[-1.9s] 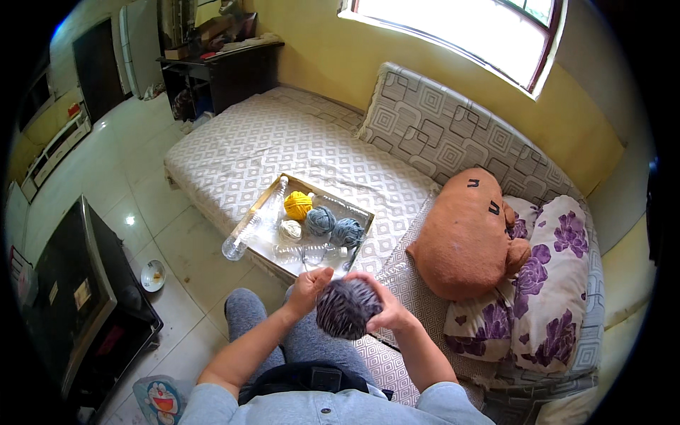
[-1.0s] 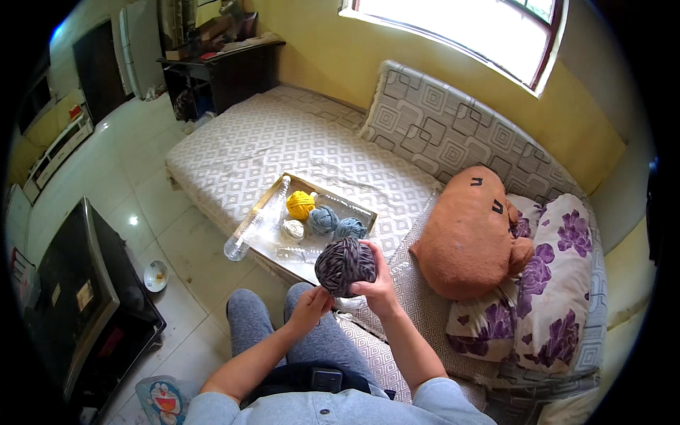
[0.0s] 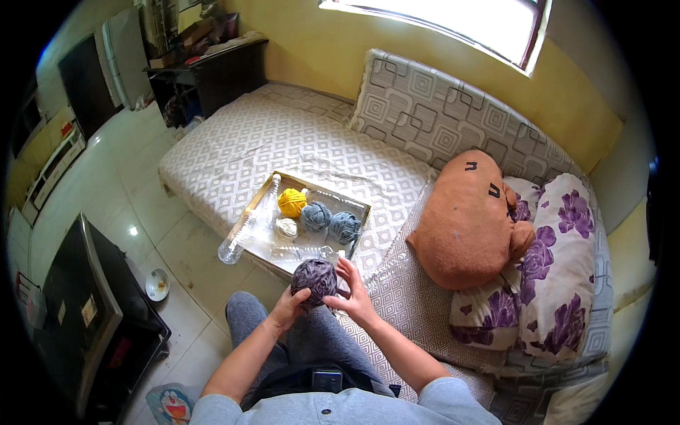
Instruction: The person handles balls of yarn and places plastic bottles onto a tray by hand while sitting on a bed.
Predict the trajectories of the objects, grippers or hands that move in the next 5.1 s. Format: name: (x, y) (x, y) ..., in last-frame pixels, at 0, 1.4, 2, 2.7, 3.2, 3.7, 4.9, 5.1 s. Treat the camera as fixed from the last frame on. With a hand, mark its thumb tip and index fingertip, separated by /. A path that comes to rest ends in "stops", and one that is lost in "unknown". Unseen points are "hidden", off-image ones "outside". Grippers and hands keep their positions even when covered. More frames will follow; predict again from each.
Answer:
purple yarn ball: (314, 282) (315, 238) (322, 223) (322, 223) (322, 223) (322, 223) (322, 223) (329, 217)
clear plastic bottle: (303, 252) (368, 260) (367, 259) (364, 265) (383, 248) (322, 256) (275, 228) (271, 231)
clear plastic bottle: (238, 237) (238, 237) (238, 237) (238, 237) (253, 236) (249, 237) (253, 202) (250, 203)
left hand: (309, 290)/(317, 278) (313, 249)/(299, 232) (296, 281)/(298, 255) (314, 274)/(312, 249) (268, 255)/(245, 228) (256, 250)/(237, 238) (258, 234)/(242, 220) (258, 236)/(240, 222)
right hand: (323, 301)/(339, 261) (365, 283)/(372, 257) (366, 250)/(377, 236) (370, 257)/(372, 252) (386, 245)/(392, 237) (331, 244)/(327, 240) (272, 233)/(288, 213) (303, 232)/(311, 209)

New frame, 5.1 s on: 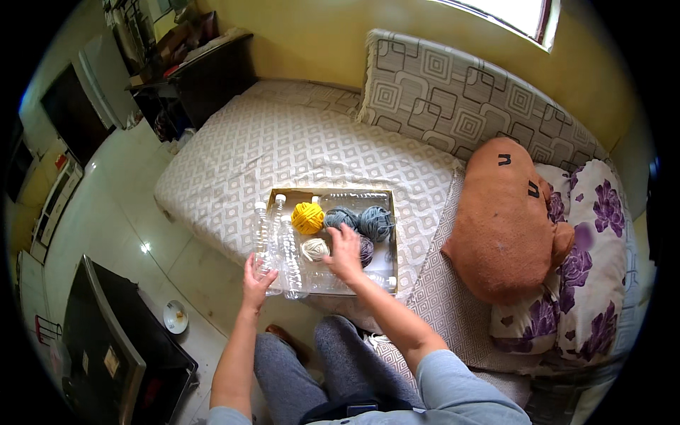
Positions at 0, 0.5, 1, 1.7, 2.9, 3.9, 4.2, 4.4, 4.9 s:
purple yarn ball: (360, 251) (367, 251) (381, 259) stops
small white yarn ball: (314, 250) (314, 250) (314, 250) (326, 249) (350, 253) stops
clear plastic bottle: (289, 260) (297, 263) (293, 263) (289, 261) hidden (316, 251) (308, 267) (318, 262) (383, 277)
clear plastic bottle: (260, 240) (278, 253) hidden hidden (278, 213) (263, 212) (272, 231) (274, 227) (367, 256)
left hand: (275, 271)/(252, 253) (300, 292)/(279, 264) (304, 298)/(276, 270) (302, 294)/(275, 271) (292, 251)/(264, 222) (267, 242)/(257, 226) (264, 253)/(267, 239) (267, 256)/(269, 237) (352, 281)/(353, 260)
right hand: (326, 255)/(332, 229) (364, 250)/(369, 229) (355, 259)/(348, 242) (328, 255)/(322, 232) (332, 288)/(334, 270) (334, 248)/(311, 232) (320, 259)/(301, 250) (327, 256)/(311, 245) (396, 279)/(390, 263)

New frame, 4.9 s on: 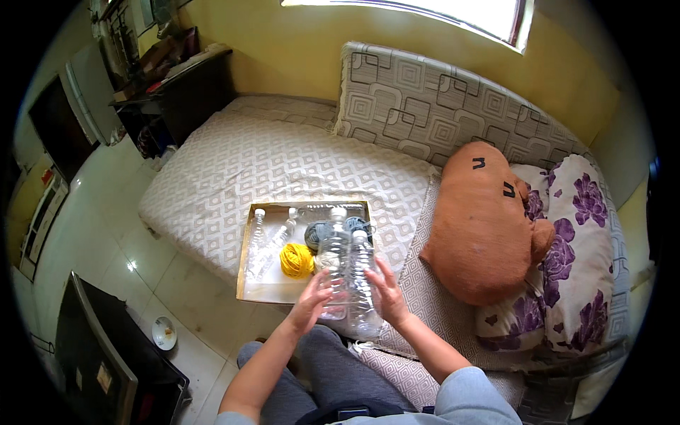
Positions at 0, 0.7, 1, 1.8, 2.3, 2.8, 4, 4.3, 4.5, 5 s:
shallow gold-edged cardboard tray: (307, 253) (307, 253) (307, 253) (307, 253) (307, 253) (307, 253) (286, 248) stops
clear plastic bottle: (362, 285) (413, 287) (400, 273) (408, 267) (423, 270) (436, 273) (396, 247) stops
clear plastic bottle: (335, 262) (395, 263) (407, 265) (407, 265) (407, 265) (419, 260) (378, 243) stops
clear plastic bottle: (276, 242) (276, 242) (276, 242) (321, 234) (386, 257) (360, 229) stops
clear plastic bottle: (256, 245) (256, 245) (256, 245) (256, 245) (256, 245) (256, 245) (256, 245) (256, 245) (256, 245) (236, 233)
left hand: (330, 289)/(331, 269) (402, 292)/(394, 268) (315, 263)/(303, 239) (319, 262)/(301, 247) (393, 279)/(375, 268) (360, 309)/(375, 298) (232, 275)/(221, 259) (231, 271)/(217, 253) (232, 274)/(217, 256) (237, 271)/(222, 262)
right hand: (374, 286)/(366, 270) (409, 300)/(423, 279) (393, 275)/(406, 258) (397, 264)/(415, 250) (407, 265)/(415, 255) (392, 267)/(409, 242) (342, 250)/(342, 242) (343, 246)/(336, 234) (339, 245)/(338, 224) (349, 251)/(353, 230)

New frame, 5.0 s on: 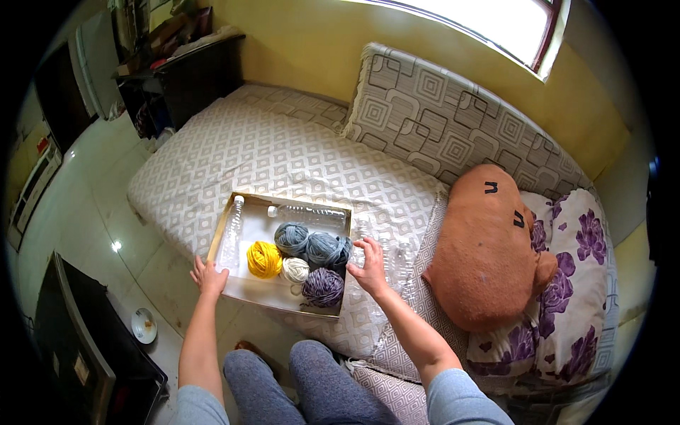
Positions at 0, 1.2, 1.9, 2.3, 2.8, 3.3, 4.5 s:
purple yarn ball: (323, 287) (321, 285) (260, 280) (264, 282) (257, 283) stops
large blue-grey yarn ball: (324, 249) (324, 249) (324, 249) (316, 252) (329, 235) (335, 263) (515, 424)
clear plastic bottle: (229, 234) (364, 261) (367, 242) (367, 242) (367, 242) hidden hidden
left hand: (226, 273)/(210, 261) (346, 310)/(337, 282) (266, 311)/(268, 300) (276, 318)/(277, 306) (287, 318)/(281, 299) (328, 281)/(302, 226) (353, 347)/(352, 365)
right hand: (349, 265)/(356, 244) (350, 271)/(379, 246) (324, 256)/(333, 223) (313, 261)/(314, 234) (330, 237)/(335, 220) (339, 262)/(330, 218) (408, 317)/(454, 240)

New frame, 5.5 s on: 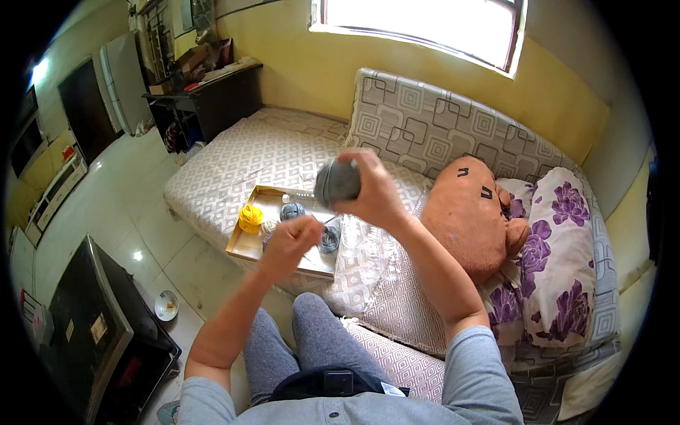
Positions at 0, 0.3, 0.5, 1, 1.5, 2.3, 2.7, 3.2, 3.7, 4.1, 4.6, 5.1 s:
large blue-grey yarn ball: (339, 183) (337, 176) (338, 212) (325, 249) (326, 251) (328, 241) (334, 222) (338, 246) (333, 259) (338, 245) (321, 224) (317, 239)
left hand: (316, 221)/(312, 239) (317, 218)/(315, 238) (309, 207)/(308, 228) (302, 206)/(302, 225) (298, 210)/(300, 232) (305, 208)/(303, 228) (319, 229)/(314, 248) (312, 227)/(308, 246) (307, 218)/(306, 233) (316, 230)/(312, 248) (324, 247)/(310, 220) (288, 237)/(310, 238)
right hand: (342, 210)/(342, 164) (345, 206)/(341, 150) (340, 231)/(333, 189) (339, 255)/(319, 211) (339, 256)/(323, 218) (334, 255)/(320, 223) (338, 241)/(331, 206) (342, 258)/(333, 225) (339, 268)/(327, 231) (339, 258)/(334, 223) (324, 230)/(334, 207) (318, 266)/(316, 211)

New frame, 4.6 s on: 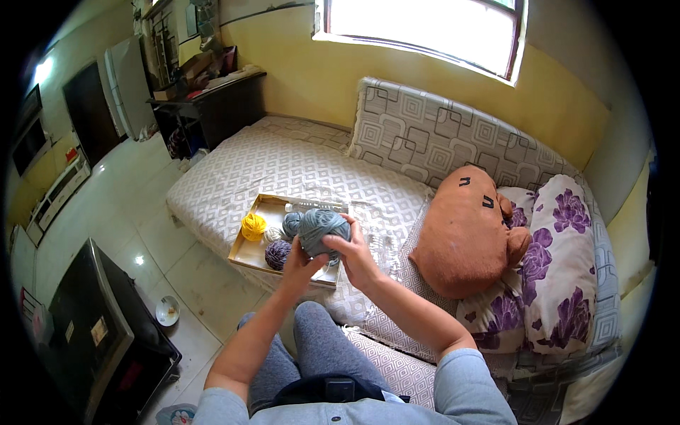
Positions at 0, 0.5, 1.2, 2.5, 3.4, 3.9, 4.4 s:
large blue-grey yarn ball: (324, 234) (320, 249) (332, 229) (327, 268) (324, 267) (328, 264) (336, 259)
left hand: (326, 256)/(313, 230) (291, 247)/(312, 247) (316, 248)/(320, 262) (302, 227)/(307, 240) (296, 228)/(297, 242) (308, 235)/(307, 247) (317, 231)/(312, 251)
right hand: (327, 240)/(336, 217) (321, 275)/(319, 221) (341, 244)/(339, 203) (336, 281)/(323, 240) (333, 286)/(320, 246) (335, 281)/(325, 243) (343, 277)/(331, 240)

